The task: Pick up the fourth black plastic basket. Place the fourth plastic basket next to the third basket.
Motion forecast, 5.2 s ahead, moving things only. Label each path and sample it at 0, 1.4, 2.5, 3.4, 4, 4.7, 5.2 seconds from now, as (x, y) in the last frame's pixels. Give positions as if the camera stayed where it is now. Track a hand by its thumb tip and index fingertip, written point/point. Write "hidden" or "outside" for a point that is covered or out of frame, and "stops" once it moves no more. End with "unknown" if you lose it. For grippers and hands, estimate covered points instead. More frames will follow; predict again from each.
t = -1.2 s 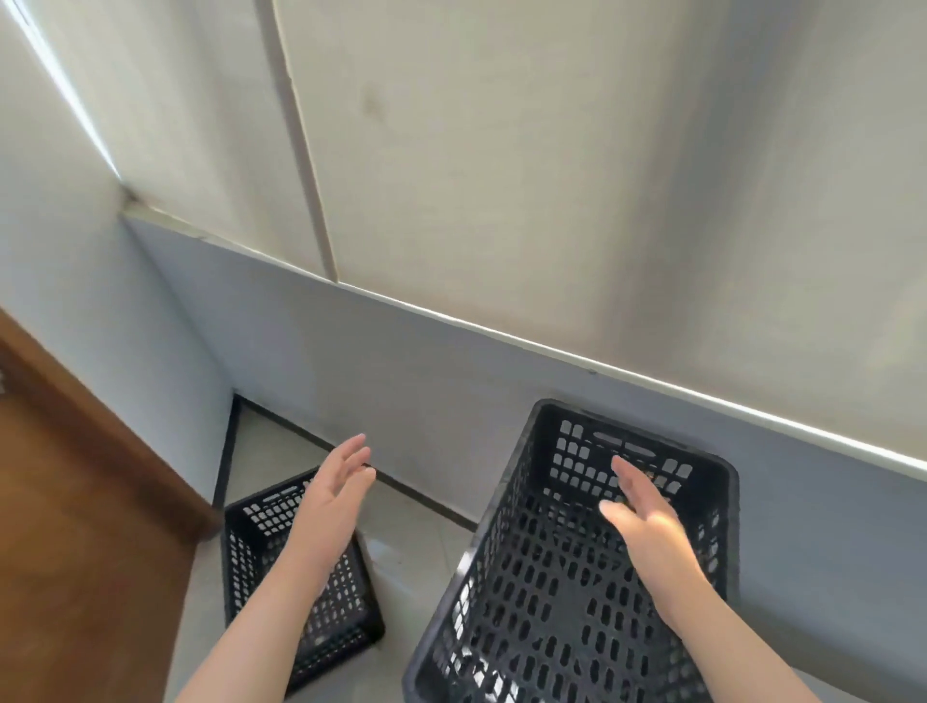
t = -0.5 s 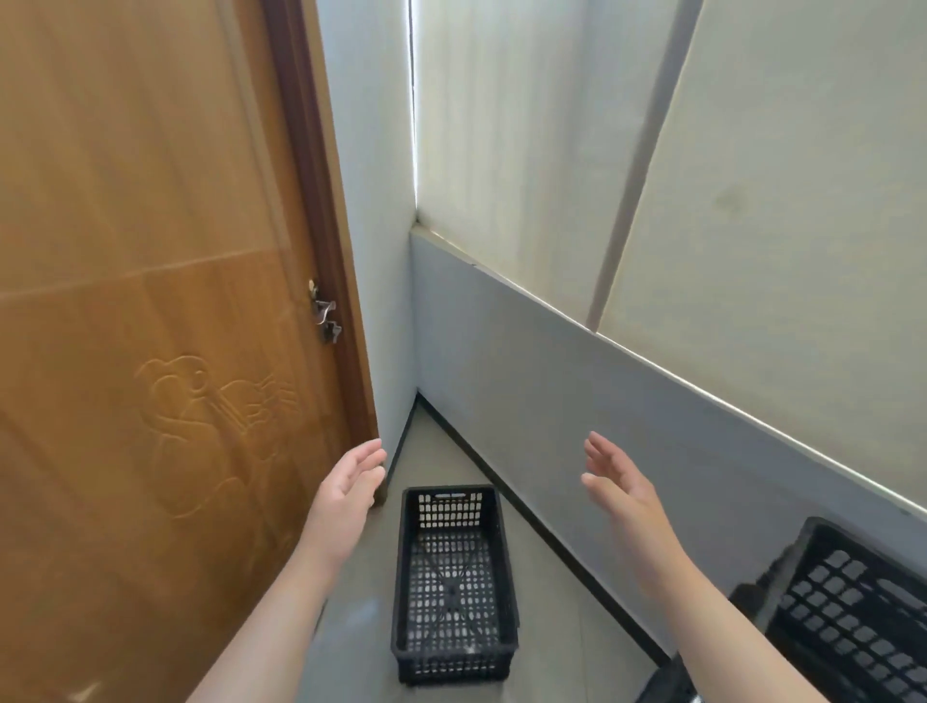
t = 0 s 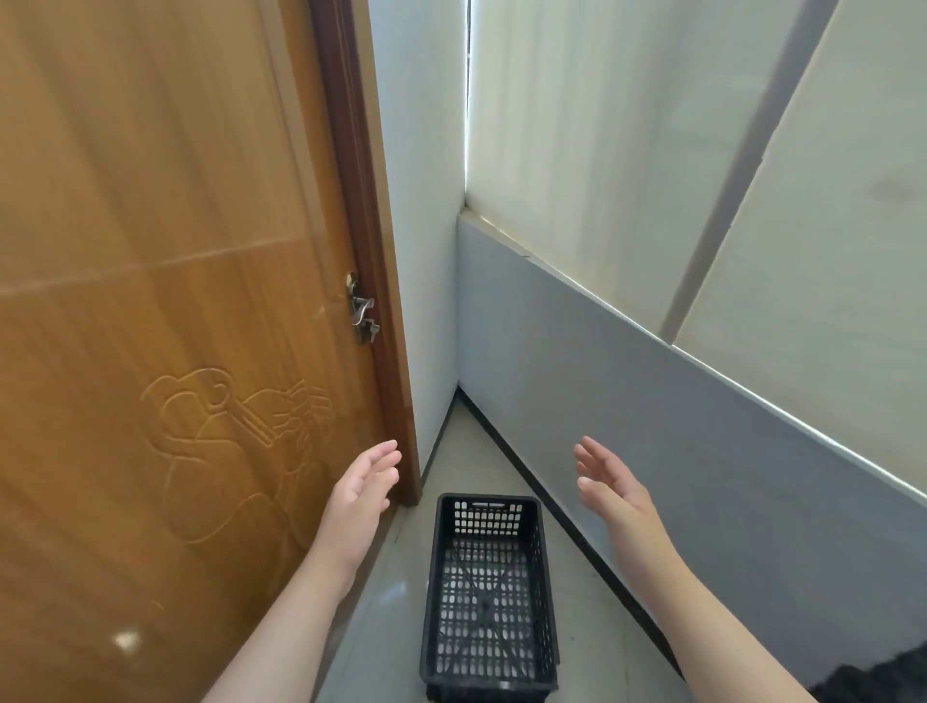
black plastic basket: (488, 597) (488, 597) (488, 564) (503, 433) (516, 385) (659, 464) outside
left hand: (389, 465)/(400, 441) (430, 558)/(430, 545) (434, 526)/(449, 526) (423, 379)/(434, 373) (416, 275)/(436, 289) (562, 292)/(599, 316) (922, 449)/outside
right hand: (580, 486)/(575, 439) (539, 574)/(544, 552) (544, 547)/(537, 528) (606, 401)/(588, 383) (649, 330)/(625, 313) outside/(906, 428) outside

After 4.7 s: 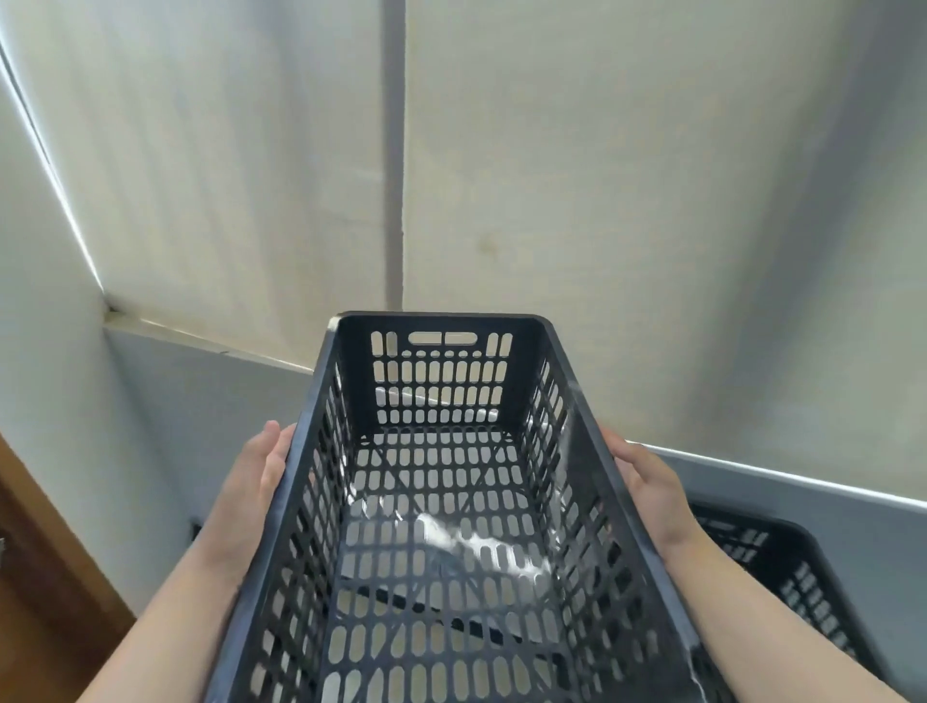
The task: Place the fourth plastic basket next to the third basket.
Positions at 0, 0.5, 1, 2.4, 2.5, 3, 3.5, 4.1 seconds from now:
black plastic basket: (446, 533) (796, 591) outside outside outside (922, 625) (898, 626) (898, 633)
left hand: (283, 425)/(334, 428) (590, 446)/(617, 455) (841, 465)/(809, 497) (746, 480)/(753, 494) (745, 481)/(753, 497) (789, 503)/(734, 451) (788, 530)/(728, 455) (785, 513)/(726, 454)
right hand: (609, 438)/(573, 419) outside/(883, 449) outside outside outside outside outside outside

